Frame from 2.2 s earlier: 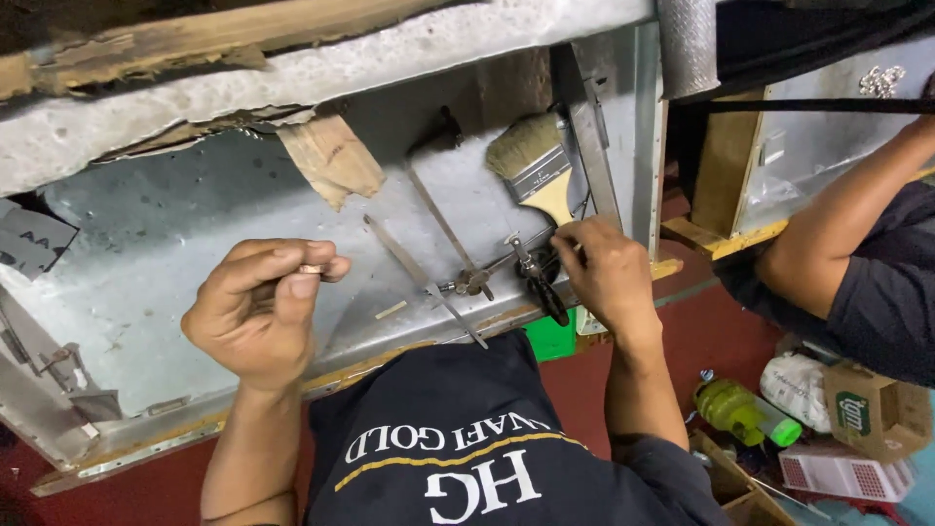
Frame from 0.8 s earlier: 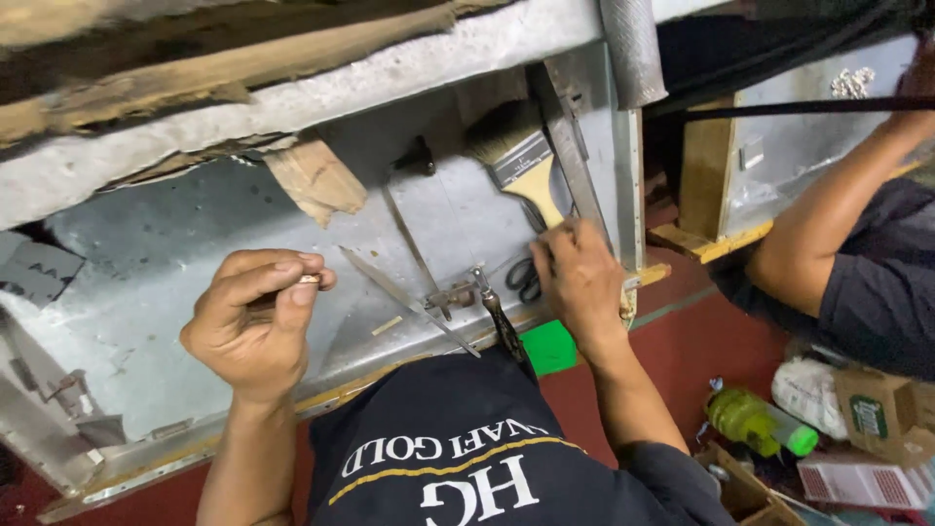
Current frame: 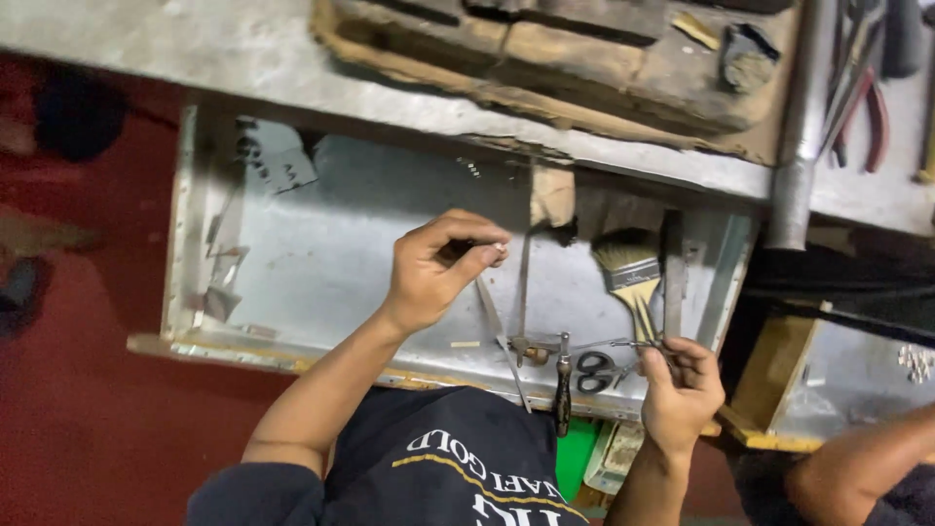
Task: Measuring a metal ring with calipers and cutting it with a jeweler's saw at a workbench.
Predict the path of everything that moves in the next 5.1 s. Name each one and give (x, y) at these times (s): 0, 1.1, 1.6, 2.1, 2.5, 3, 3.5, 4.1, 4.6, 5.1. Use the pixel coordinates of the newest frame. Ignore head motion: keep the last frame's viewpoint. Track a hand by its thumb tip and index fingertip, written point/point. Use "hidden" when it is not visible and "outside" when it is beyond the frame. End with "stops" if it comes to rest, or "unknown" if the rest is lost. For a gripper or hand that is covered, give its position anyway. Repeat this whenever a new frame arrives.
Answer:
small metal ring: (500, 247) (534, 252) (558, 244) stops
steel spring divider calipers: (646, 345) (644, 265) (636, 262) stops
left hand: (500, 247)/(503, 233) (530, 259)/(526, 245) (558, 256)/(556, 244) stops
right hand: (652, 351)/(670, 342) (612, 266)/(622, 266) (620, 262)/(615, 255) (606, 257)/(608, 248) (607, 255)/(606, 245) (606, 256)/(607, 246) (606, 255)/(607, 246) (605, 256)/(609, 247) (612, 256)/(611, 247) (612, 261)/(612, 251)

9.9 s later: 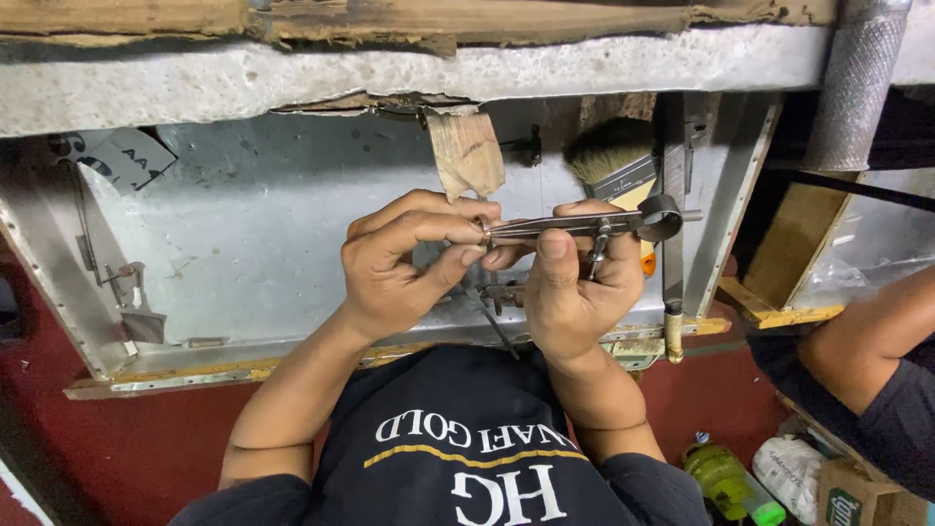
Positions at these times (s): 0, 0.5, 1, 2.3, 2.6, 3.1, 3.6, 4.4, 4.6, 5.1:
small metal ring: (486, 231) (486, 231) (485, 232) (487, 232) (488, 232) (486, 231) (486, 232) (483, 232) (462, 234) (442, 214)
steel spring divider calipers: (589, 225) (589, 224) (588, 226) (590, 226) (590, 226) (592, 225) (588, 228) (606, 226) (639, 197) (605, 211)
left hand: (486, 245)/(485, 230) (482, 245)/(481, 231) (484, 247)/(482, 230) (484, 246)/(484, 230) (484, 246)/(484, 232) (484, 245)/(484, 230) (485, 247)/(483, 231) (479, 248)/(480, 234) (463, 251)/(463, 237) (433, 219)/(432, 204)
right hand: (556, 236)/(560, 216) (562, 238)/(563, 218) (558, 238)/(561, 218) (559, 238)/(563, 219) (557, 239)/(563, 220) (563, 240)/(566, 221) (558, 242)/(562, 223) (593, 232)/(586, 215) (625, 190)/(622, 186) (612, 231)/(631, 213)

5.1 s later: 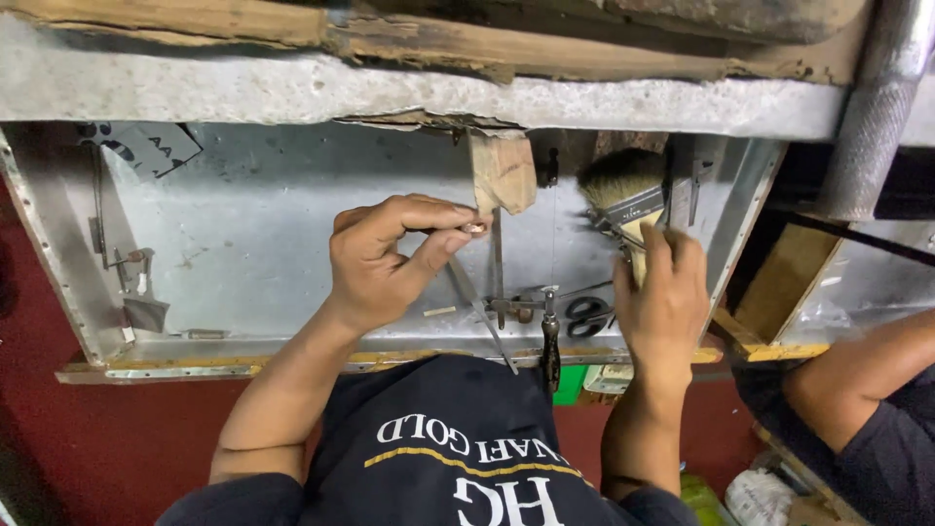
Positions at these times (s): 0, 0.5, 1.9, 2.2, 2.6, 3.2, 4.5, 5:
steel spring divider calipers: (621, 237) (584, 240) stops
jeweler's saw: (523, 275) (529, 276) (522, 188) (520, 197) (528, 193) (529, 200) (519, 195) (529, 202)
left hand: (466, 232)/(465, 217) (470, 213)/(470, 195) (472, 218)/(470, 192) (473, 222)/(469, 193) (470, 216)/(467, 193) (476, 218)/(471, 195) stops
right hand: (622, 256)/(643, 240) (560, 319)/(577, 288) (498, 241)/(485, 229) (491, 245)/(488, 239) (497, 248)/(484, 238) (496, 244)/(479, 234) (493, 242)/(487, 246) (495, 244)/(488, 245)

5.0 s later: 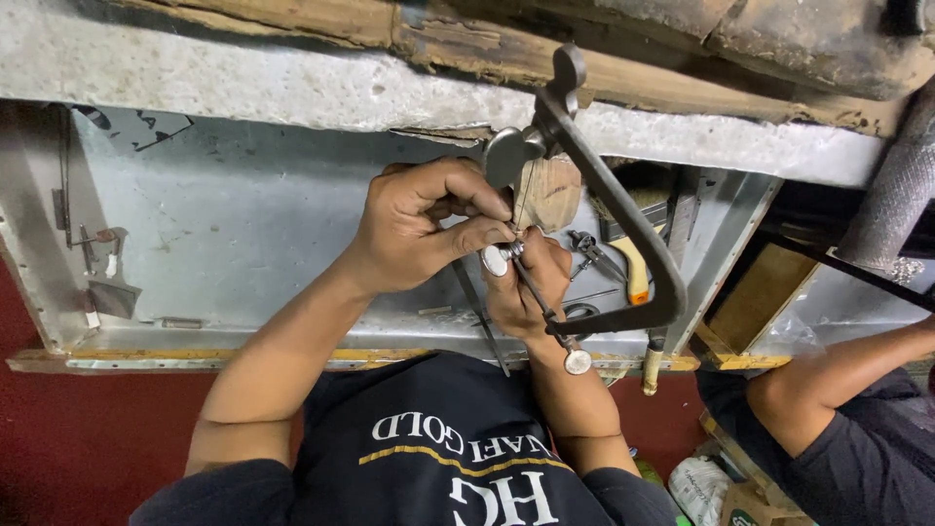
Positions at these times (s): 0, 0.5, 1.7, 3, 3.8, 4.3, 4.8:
jeweler's saw: (595, 234) (596, 234) (586, 244) (578, 240) (564, 247) (562, 254) (590, 247)

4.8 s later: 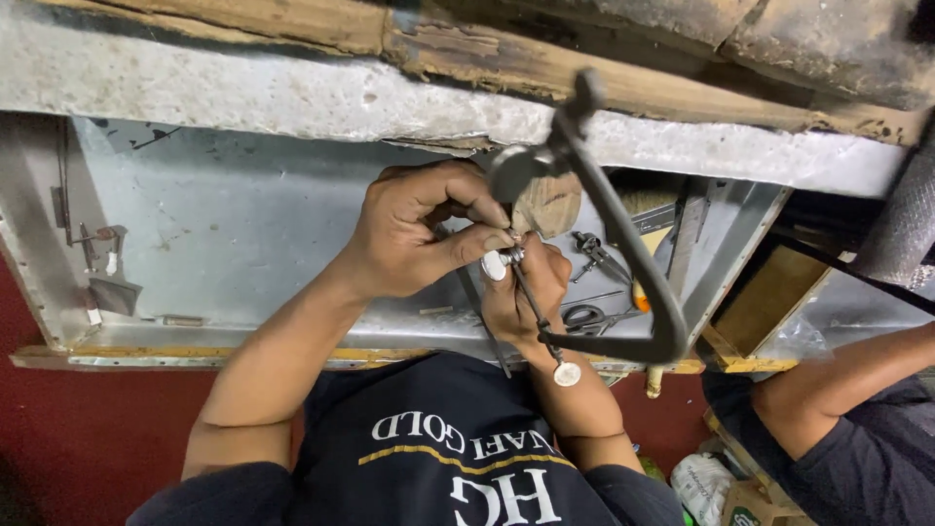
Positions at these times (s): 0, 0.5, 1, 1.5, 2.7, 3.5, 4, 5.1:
jeweler's saw: (595, 253) (597, 236) (580, 246) (567, 248) (550, 264) (546, 266) (490, 265) (562, 268)
left hand: (508, 236)/(507, 215) (504, 237)/(502, 218) (506, 237)/(505, 217) (502, 230)/(504, 219) (499, 228)/(503, 209) (505, 235)/(500, 214) (495, 227)/(472, 219) (499, 228)/(492, 221)
right hand: (510, 263)/(497, 256) (505, 258)/(493, 252) (502, 269)/(487, 261) (503, 269)/(491, 267) (509, 271)/(497, 277) (504, 271)/(495, 271) (502, 274)/(496, 285) (512, 272)/(496, 270)

